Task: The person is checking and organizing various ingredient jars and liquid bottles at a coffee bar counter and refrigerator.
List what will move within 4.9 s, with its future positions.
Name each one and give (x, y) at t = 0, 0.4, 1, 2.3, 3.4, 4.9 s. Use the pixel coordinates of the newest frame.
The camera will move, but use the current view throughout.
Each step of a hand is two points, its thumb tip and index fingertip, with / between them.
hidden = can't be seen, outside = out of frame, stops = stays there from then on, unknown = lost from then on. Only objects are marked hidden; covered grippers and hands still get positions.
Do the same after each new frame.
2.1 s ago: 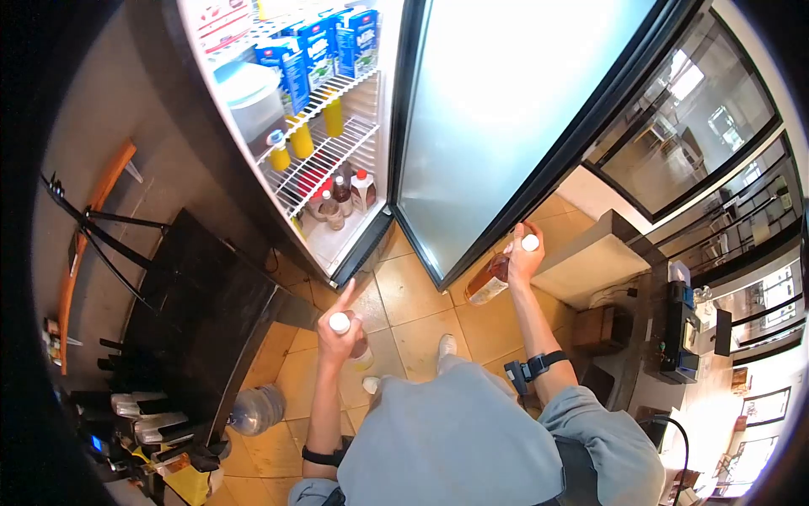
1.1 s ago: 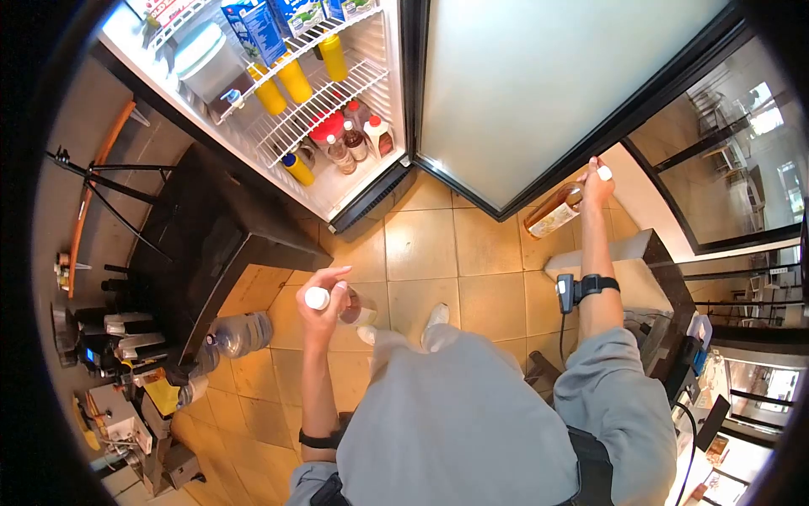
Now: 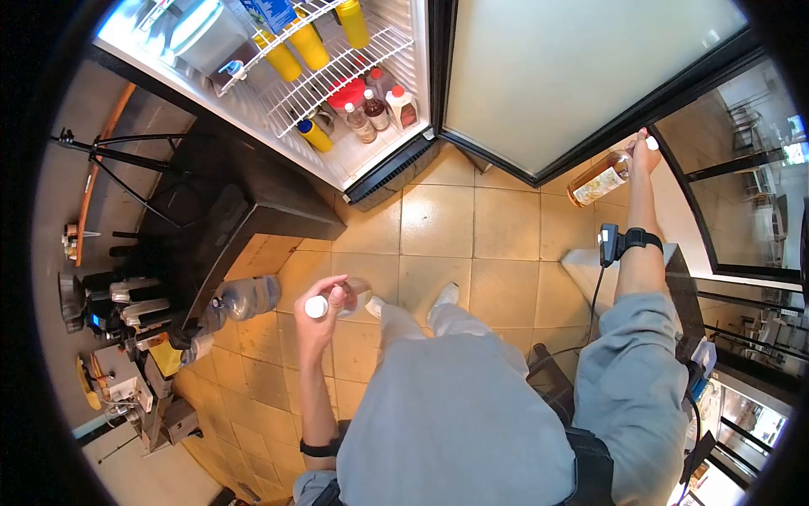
labeled amber syrup bottle with white cap: (604, 178) (602, 178) (514, 235) (362, 147) (336, 132) (335, 126)
clear syrup bottle with white cap: (345, 297) (343, 300) (353, 242) (339, 169) (346, 167) (326, 147)
black-framed refrigerator door: (566, 70) (566, 73) (524, 90) stops
left hand: (343, 287)/(345, 280) (341, 290)/(343, 290) (350, 211)/(341, 228) (339, 152)/(336, 151) (341, 158)/(336, 156) (326, 128)/(320, 132)
right hand: (641, 127)/(637, 132) (639, 130)/(633, 137) (519, 202)/(518, 210) (351, 145)/(356, 141) (329, 127)/(330, 121) (454, 240)/(451, 238)

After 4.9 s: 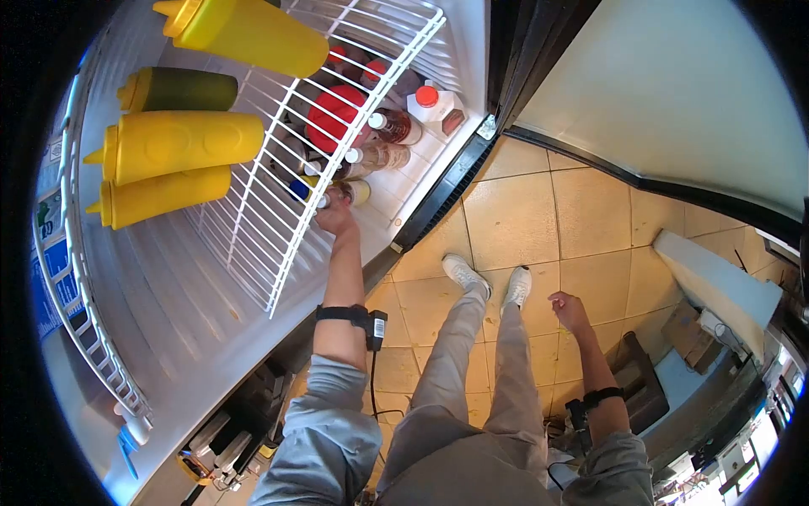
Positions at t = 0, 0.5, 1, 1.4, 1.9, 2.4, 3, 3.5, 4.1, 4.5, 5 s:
black-framed refrigerator door: (664, 108) (664, 108) (752, 71) hidden hidden hidden (134, 442) outside outside hidden hidden
left hand: (330, 185)/(325, 191) (327, 200)/(294, 209) (446, 327)/(453, 314) (404, 382)/(411, 369) (419, 469)/(432, 455) outside (311, 494)/(274, 487) (306, 464)/(252, 447) outside outside outside
right hand: (555, 303)/(550, 299) (599, 280)/(595, 275) unknown

